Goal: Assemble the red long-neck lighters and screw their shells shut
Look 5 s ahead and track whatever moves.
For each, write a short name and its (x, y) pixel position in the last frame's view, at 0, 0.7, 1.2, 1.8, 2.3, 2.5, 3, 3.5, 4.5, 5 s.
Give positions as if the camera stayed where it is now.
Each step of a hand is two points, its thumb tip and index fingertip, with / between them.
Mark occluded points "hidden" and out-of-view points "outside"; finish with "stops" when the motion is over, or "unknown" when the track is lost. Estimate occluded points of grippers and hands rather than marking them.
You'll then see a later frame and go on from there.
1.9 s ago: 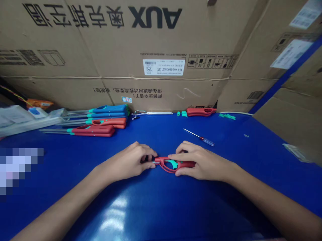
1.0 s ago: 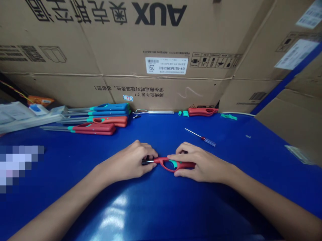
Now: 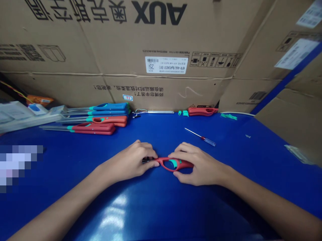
red long-neck lighter: (161, 161) (162, 160) (162, 159) (162, 159) (160, 159) (160, 157) (158, 152) (154, 145) (154, 148) (155, 150)
left hand: (159, 164)/(158, 165) (161, 163)/(160, 164) (159, 162)/(159, 162) (160, 162)/(155, 165) (163, 166)/(163, 159) (166, 161)/(168, 160) (161, 155)/(164, 152) (154, 146)/(156, 144) (157, 150)/(158, 146) (162, 154)/(162, 146)
right hand: (176, 173)/(167, 162) (177, 172)/(170, 162) (179, 171)/(170, 163) (177, 172)/(175, 167) (173, 171)/(173, 164) (172, 168)/(170, 160) (177, 156)/(180, 155) (183, 148)/(184, 147) (177, 151)/(177, 143) (177, 153)/(175, 149)

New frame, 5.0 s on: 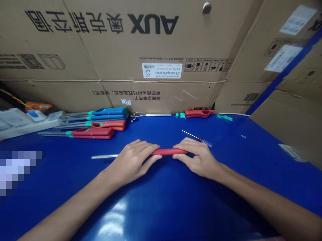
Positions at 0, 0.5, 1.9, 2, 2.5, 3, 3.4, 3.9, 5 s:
red long-neck lighter: (153, 153) (160, 158) (154, 148) (153, 148) (153, 147) (153, 148) (153, 147) (153, 148) (185, 113)
left hand: (160, 157)/(160, 149) (162, 163)/(165, 159) (160, 148)/(165, 148) stops
right hand: (174, 155)/(172, 151) (175, 153)/(166, 160) (164, 177)/(155, 156) (164, 177)/(155, 158) (164, 179)/(156, 161) (165, 179)/(157, 163) (165, 179)/(155, 161) (166, 181)/(152, 159) (199, 134)/(191, 116)

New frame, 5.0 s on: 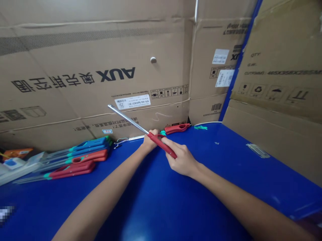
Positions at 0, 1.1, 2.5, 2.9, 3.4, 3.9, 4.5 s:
red long-neck lighter: (152, 137) (137, 167) (125, 176) (132, 183) (148, 179) (146, 184) (146, 183)
green plastic collar: hidden (88, 158) (105, 180) (112, 185) (108, 175) (103, 165) (104, 167)
right hand: (168, 153)/(158, 139) (158, 177)/(144, 167) (135, 198)/(134, 186) (134, 200)/(134, 191) (143, 185)/(152, 193) (142, 189)/(154, 196) (142, 189)/(153, 196)

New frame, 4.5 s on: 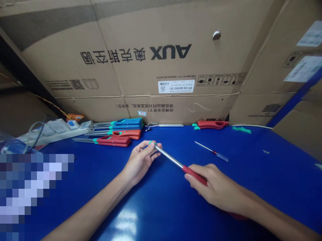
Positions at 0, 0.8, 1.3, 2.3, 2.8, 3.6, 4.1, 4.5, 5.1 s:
red long-neck lighter: (189, 171) (187, 171) (187, 172) (207, 144) (217, 135) (200, 160) (195, 164) (195, 167) (192, 171)
green plastic collar: (152, 144) (164, 153) (153, 146) (181, 144) (183, 141) (185, 137) stops
green plastic collar: (197, 128) (197, 128) (197, 128) (197, 128) (183, 133) (153, 144) (149, 143) (149, 143) (152, 146)
left hand: (156, 143)/(156, 144) (169, 154)/(169, 153) (155, 141)/(153, 143) (185, 137)/(184, 134) (201, 122)/(198, 120) (157, 148)/(154, 144) (153, 146)/(151, 141) (152, 144)/(151, 139) (155, 148)/(156, 143)
right hand: (185, 176)/(196, 187) (183, 175)/(191, 190) (184, 175)/(191, 191) (201, 146)/(205, 158) (213, 137)/(215, 146) (196, 162)/(203, 173) (192, 167)/(199, 176) (191, 171)/(197, 178) (188, 174)/(197, 186)

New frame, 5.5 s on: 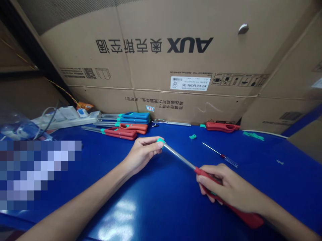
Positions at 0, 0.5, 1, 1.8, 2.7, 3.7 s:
red long-neck lighter: (201, 173) (200, 173) (200, 174) (199, 173) (208, 158) (213, 160)
green plastic collar: (161, 141) (160, 140) (160, 140) (158, 140) (182, 106) (192, 96)
left hand: (165, 144)/(164, 140) (164, 143)/(165, 141) (166, 143)/(165, 142) (165, 142)/(164, 141) (203, 164)/(207, 166) (208, 162)/(239, 179)
right hand: (195, 175)/(203, 192) (196, 176)/(202, 189) (194, 177)/(202, 193) (193, 175)/(201, 191) (203, 162)/(201, 171) (208, 162)/(200, 167)

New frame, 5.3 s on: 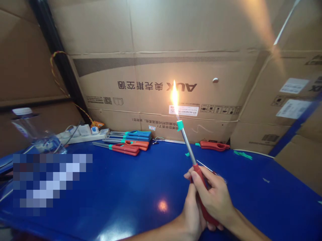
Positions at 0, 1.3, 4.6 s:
left hand: (194, 171)/(225, 189) (199, 172)/(223, 179) (197, 178)/(223, 185)

